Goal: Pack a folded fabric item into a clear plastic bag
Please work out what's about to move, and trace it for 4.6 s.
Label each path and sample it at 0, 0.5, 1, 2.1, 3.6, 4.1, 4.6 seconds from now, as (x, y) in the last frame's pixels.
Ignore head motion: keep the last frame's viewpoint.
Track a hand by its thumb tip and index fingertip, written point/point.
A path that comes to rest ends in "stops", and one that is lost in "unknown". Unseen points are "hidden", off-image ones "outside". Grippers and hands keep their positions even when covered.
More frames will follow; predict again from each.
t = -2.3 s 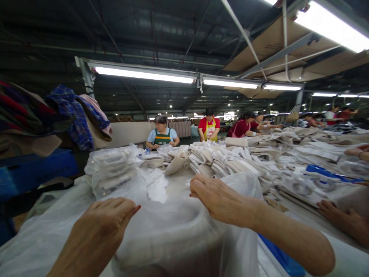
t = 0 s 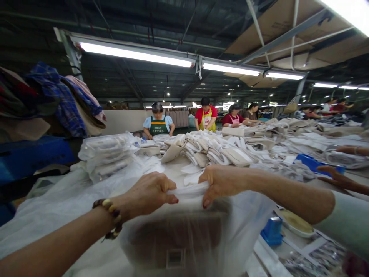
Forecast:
clear plastic bag with folded beige fabric item: (182, 231) (176, 224) (177, 250) (178, 251) hidden hidden (175, 244)
left hand: (177, 200)/(164, 205) (163, 263)/(171, 248) outside outside unknown
right hand: (206, 209)/(206, 197) (206, 249)/(193, 236) outside outside (272, 214)/(271, 214) (277, 213)/(278, 220) (289, 247)/(295, 254)

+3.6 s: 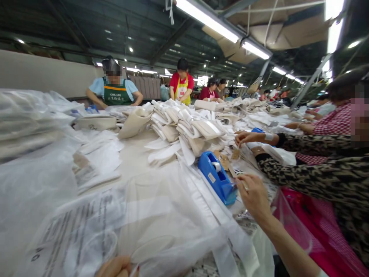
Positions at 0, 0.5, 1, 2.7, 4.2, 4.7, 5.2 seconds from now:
clear plastic bag with folded beige fabric item: hidden hidden (125, 236) (122, 239) hidden hidden (113, 252)
right hand: (233, 181)/(232, 181) (238, 180)/(237, 185) (242, 206)/(245, 209) (166, 272)/(140, 261) (226, 174)/(226, 179) (240, 201)/(240, 203) (203, 255)/(203, 253)

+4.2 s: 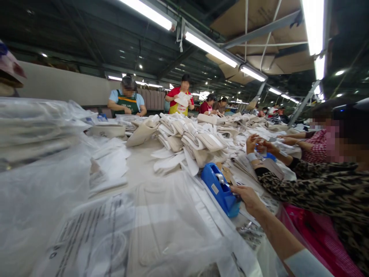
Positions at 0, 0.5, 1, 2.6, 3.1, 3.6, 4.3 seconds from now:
clear plastic bag with folded beige fabric item: hidden hidden (128, 253) hidden hidden (122, 245) (113, 246)
right hand: (230, 186)/(229, 191) (243, 212)/(243, 215) (212, 260)/(211, 260) (239, 191)/(238, 193) (244, 219)/(245, 223) unknown

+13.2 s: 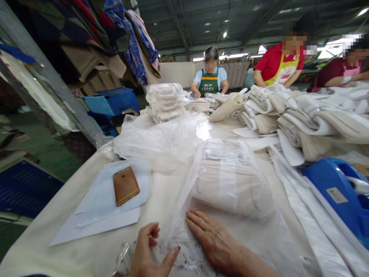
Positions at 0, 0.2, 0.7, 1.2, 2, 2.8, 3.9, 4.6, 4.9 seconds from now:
clear plastic bag with folded beige fabric item: (229, 181) (229, 182) (229, 180) (229, 182) (229, 178) (227, 189) (228, 188) (230, 187) (232, 184)
right hand: (203, 240)/(186, 222) (204, 242)/(185, 223) (196, 247)/(184, 244) (209, 244)/(202, 239) (295, 254)/(265, 230) (273, 212)/(272, 227) (269, 202)/(272, 213) (272, 201)/(269, 213) (270, 202)/(267, 212)

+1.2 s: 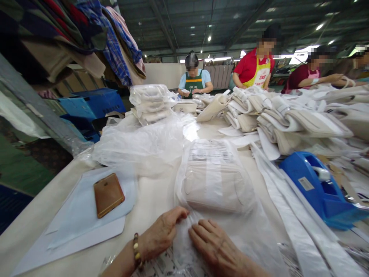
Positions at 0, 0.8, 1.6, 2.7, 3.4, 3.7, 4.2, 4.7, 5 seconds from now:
left hand: (170, 230)/(189, 220) (183, 215)/(193, 215) (181, 201)/(180, 205) (179, 201)/(178, 199) (183, 191)/(193, 185) (198, 194)/(215, 196) (215, 194)/(236, 201) (220, 202)/(236, 200) (219, 202)/(235, 200)
right hand: (197, 245)/(190, 241) (274, 242)/(246, 224) (254, 206)/(254, 220) (251, 196)/(254, 207) (253, 195)/(252, 206) (252, 196)/(250, 205) (253, 193)/(254, 204) outside/(368, 202) (351, 187)/(347, 198)

